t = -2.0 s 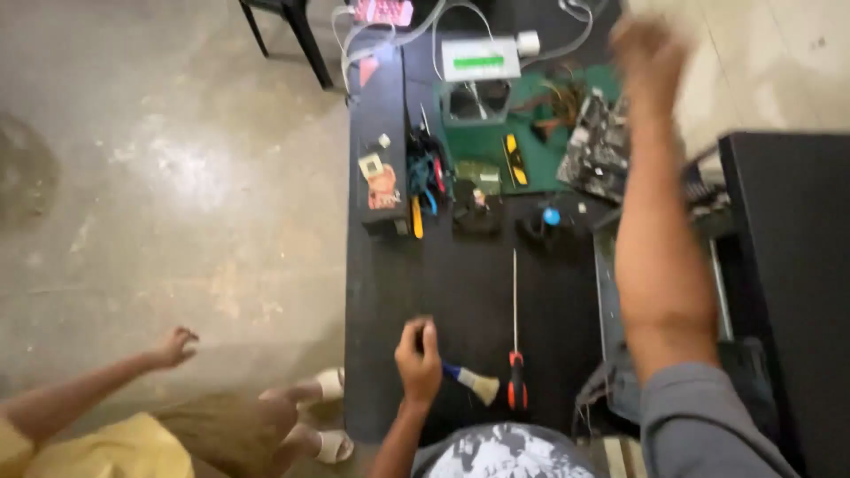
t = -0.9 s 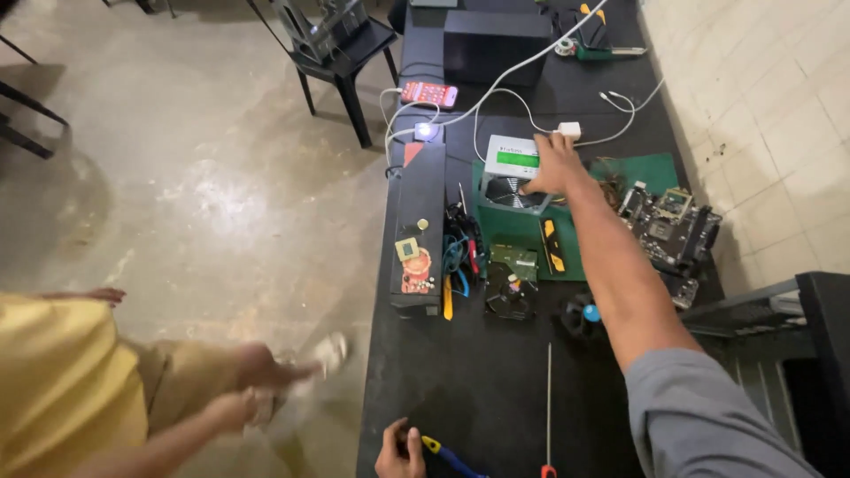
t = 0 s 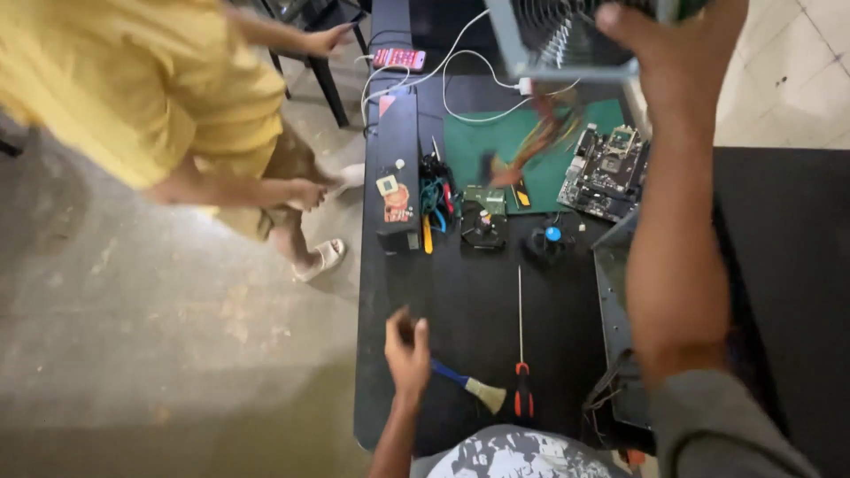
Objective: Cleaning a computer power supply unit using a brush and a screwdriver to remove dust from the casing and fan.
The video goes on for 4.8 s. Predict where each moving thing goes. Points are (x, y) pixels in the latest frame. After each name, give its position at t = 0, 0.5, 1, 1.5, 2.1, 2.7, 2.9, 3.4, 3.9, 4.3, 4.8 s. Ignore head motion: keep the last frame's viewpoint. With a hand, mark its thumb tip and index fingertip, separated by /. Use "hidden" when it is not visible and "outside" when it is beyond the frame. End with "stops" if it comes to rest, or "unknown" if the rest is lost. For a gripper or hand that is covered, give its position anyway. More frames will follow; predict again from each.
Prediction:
grey power supply unit with fan grille: (496, 128) (462, 266) (409, 309) (403, 365) (448, 355) (458, 354) (468, 360) stops
long screwdriver with red and black handle: (522, 355) (522, 355) (520, 352) (488, 374) (562, 331) (581, 353) (585, 368) (562, 350) (564, 345) (552, 340) (552, 337)
paintbrush with blue and yellow handle: (462, 381) (462, 381) (462, 381) (471, 392) (524, 348) stops
left hand: (421, 324)/(409, 312) (417, 306)/(385, 249) (363, 325)/(363, 305) (361, 378)/(377, 365) (407, 363)/(411, 348) (425, 346)/(425, 336) (440, 359)/(439, 343) (495, 324)/(498, 299) (500, 324)/(515, 310) (522, 335)/(527, 326) (520, 333)/(525, 327)

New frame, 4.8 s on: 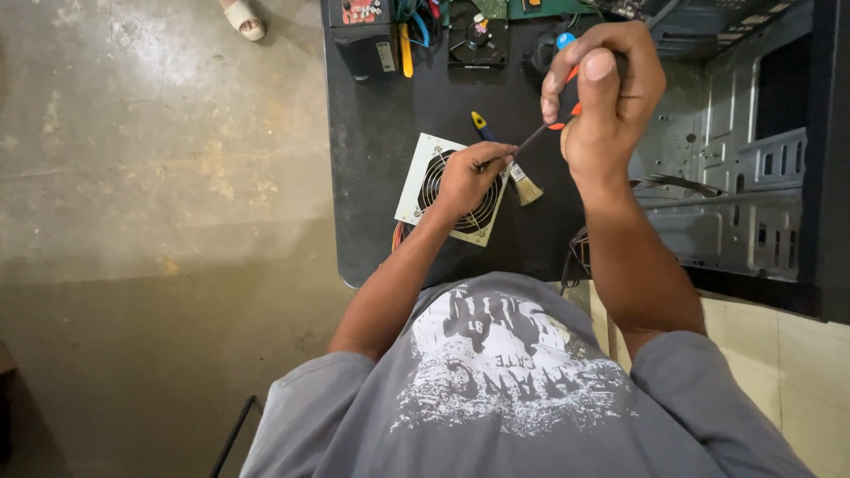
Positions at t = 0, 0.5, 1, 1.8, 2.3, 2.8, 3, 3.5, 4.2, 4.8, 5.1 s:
long screwdriver with red and black handle: (545, 129) (541, 121) (535, 116) (550, 116) (549, 119) (563, 103) (567, 116) (607, 110) (686, 126) (652, 152) (648, 154)
left hand: (511, 158)/(517, 151) (503, 158)/(517, 119) (516, 145)/(521, 135) (530, 153)/(521, 145) (527, 156)/(520, 150) (530, 150)/(520, 132) (533, 150)/(525, 145) (515, 163)/(513, 158) (482, 128)/(482, 128) (359, 28)/(353, 47) outside
right hand: (595, 55)/(573, 61) (630, 65)/(580, 30) (568, 102)/(561, 81) (524, 130)/(525, 117) (521, 125)/(521, 118) (524, 120)/(531, 104) (537, 116)/(536, 107) (572, 108)/(567, 101) (642, 117)/(639, 110) (612, 148)/(607, 142) (607, 150)/(601, 145)

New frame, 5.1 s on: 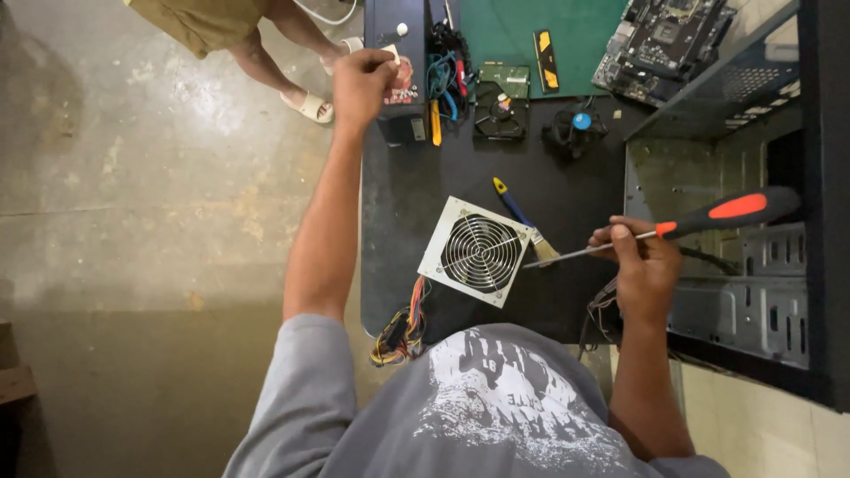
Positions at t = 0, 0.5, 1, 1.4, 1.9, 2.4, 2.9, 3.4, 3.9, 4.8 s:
long screwdriver with red and black handle: (657, 232) (661, 228) (499, 169) (477, 159) (477, 158) (478, 158) (467, 162) (464, 161) (466, 173) (477, 175)
left hand: (393, 64)/(398, 61) (393, 65)/(400, 74) (475, 199)/(483, 174) (459, 196)/(467, 183) (460, 196)/(469, 182) (460, 195)/(470, 183) (466, 195)/(457, 195) (468, 193)/(456, 198) (459, 201)/(462, 200) (464, 200)/(450, 194)
right hand: (619, 226)/(613, 221) (618, 222)/(615, 214) (477, 169)/(467, 163) (457, 164)/(447, 157) (458, 164)/(452, 156) (459, 165)/(452, 158) (451, 174)/(440, 152) (455, 173)/(458, 169) (452, 183)/(451, 177) (447, 183)/(441, 170)

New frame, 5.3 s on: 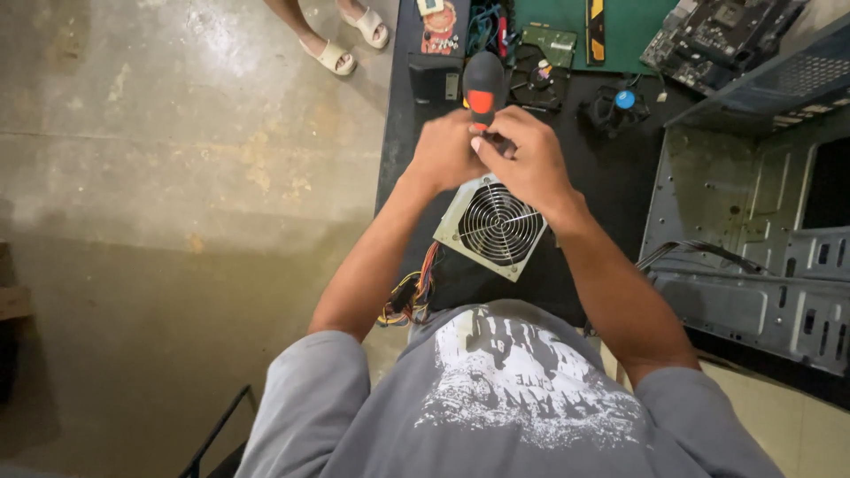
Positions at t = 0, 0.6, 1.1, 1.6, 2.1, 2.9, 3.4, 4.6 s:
long screwdriver with red and black handle: (479, 126) (514, 120) (592, 113) (651, 126) (635, 127) (612, 131) (622, 134) (624, 137)
left hand: (491, 159)/(481, 144) (472, 169)/(479, 163) (480, 167)/(477, 164) (457, 115)/(459, 111) (427, 16)/(440, 18) (432, 45)/(451, 9) (431, 41)/outside (428, 34)/outside
right hand: (478, 138)/(481, 132) (503, 129)/(500, 122) (564, 125)/(561, 114) (611, 136)/(606, 129) (602, 137)/(597, 131) (578, 141)/(574, 131) (589, 142)/(583, 135) (592, 145)/(586, 137)

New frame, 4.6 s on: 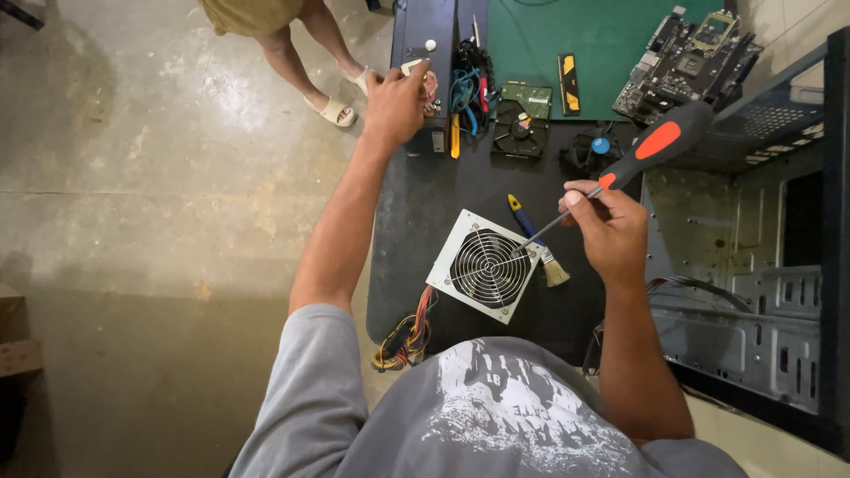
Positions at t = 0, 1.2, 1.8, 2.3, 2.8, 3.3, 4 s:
long screwdriver with red and black handle: (602, 186) (451, 255) (450, 267) (440, 277) (439, 268) (452, 271) (445, 266)
left hand: (419, 97)/(429, 61) (439, 287)/(447, 277) (439, 287)/(445, 280) (442, 295)/(447, 283) (447, 285)/(429, 283) (453, 287)/(437, 278) (443, 291)/(428, 282)
right hand: (572, 195)/(567, 187) (437, 262)/(428, 257) (438, 295)/(459, 228) (453, 287)/(435, 242) (426, 287)/(422, 276) (423, 280)/(414, 278) (421, 283)/(415, 276)

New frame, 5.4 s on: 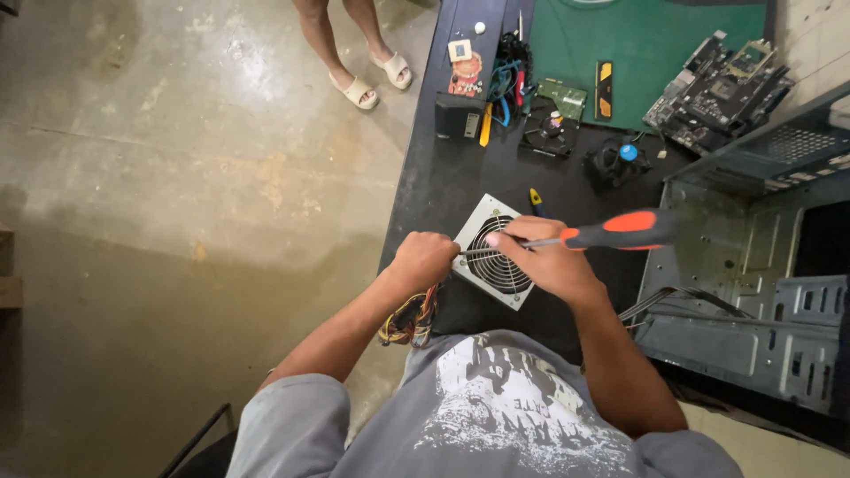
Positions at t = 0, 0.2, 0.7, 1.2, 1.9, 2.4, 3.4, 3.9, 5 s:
long screwdriver with red and black handle: (562, 239) (605, 242) (619, 225) (621, 233) (565, 228) (591, 217) (558, 209) (566, 207) (589, 223)
left hand: (448, 259)/(447, 260) (448, 262)/(446, 258) (446, 263)/(445, 257) (458, 259)/(450, 257) (517, 248)/(510, 250) (537, 229)/(534, 227) (525, 220)/(518, 221) (524, 219)/(526, 215) (450, 72)/(453, 81)
right hand: (494, 237)/(508, 251) (525, 229)/(536, 252) (548, 218)/(542, 249) (555, 222)/(547, 252) (526, 243)/(521, 246) (544, 224)/(540, 231) (525, 224)/(521, 225) (529, 223)/(524, 219) (549, 234)/(551, 240)

